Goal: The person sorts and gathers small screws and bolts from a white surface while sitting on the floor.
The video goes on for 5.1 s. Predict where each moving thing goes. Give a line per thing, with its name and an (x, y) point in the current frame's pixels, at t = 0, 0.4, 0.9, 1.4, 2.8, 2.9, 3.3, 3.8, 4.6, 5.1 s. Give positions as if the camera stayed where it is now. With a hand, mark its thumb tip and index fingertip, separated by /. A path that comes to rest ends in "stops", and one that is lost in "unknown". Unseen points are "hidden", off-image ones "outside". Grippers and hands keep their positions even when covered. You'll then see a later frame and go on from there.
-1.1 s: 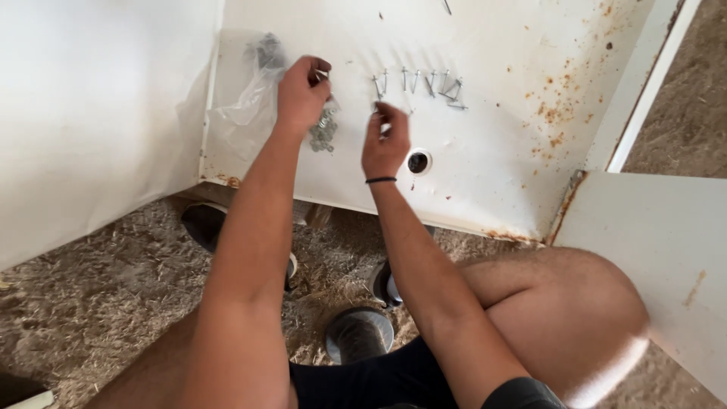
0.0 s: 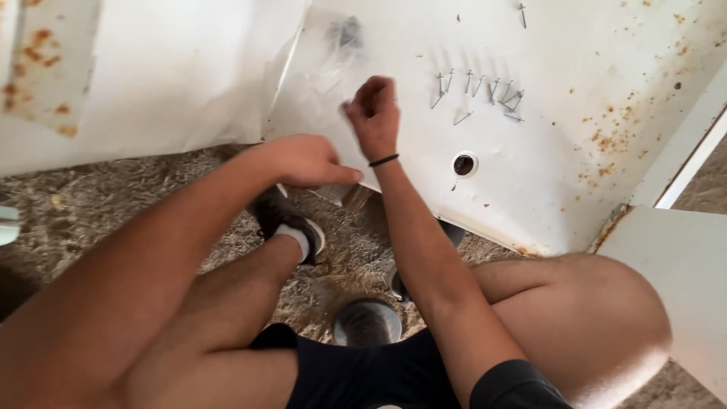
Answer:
clear plastic bag of fasteners: (333, 66) (342, 60) (344, 76) (353, 69) (330, 69) (330, 69) (328, 73) (331, 69) (352, 63) (352, 63)
bunch of silver rivets: (483, 93) (483, 93) (483, 93) (483, 93) (464, 31) (465, 35) (464, 53) (465, 44) (460, 42) (460, 42)
left hand: (363, 178)/(324, 192) (334, 94)/(332, 98) (335, 88)/(353, 78) (350, 85)/(341, 64) (327, 112)/(322, 110) (329, 114)/(323, 112) (325, 118)/(326, 118) (330, 112)/(333, 113) (354, 80)/(360, 40) (337, 83)/(343, 30)
right hand: (345, 103)/(367, 84) (357, 90)/(359, 73) (348, 97)/(351, 59) (447, 101)/(501, 95) (452, 13)/(454, 10) (458, 9)/outside (512, 18)/(508, 10) (473, 30)/(493, 8) (360, 114)/(384, 86) (380, 105)/(381, 100)

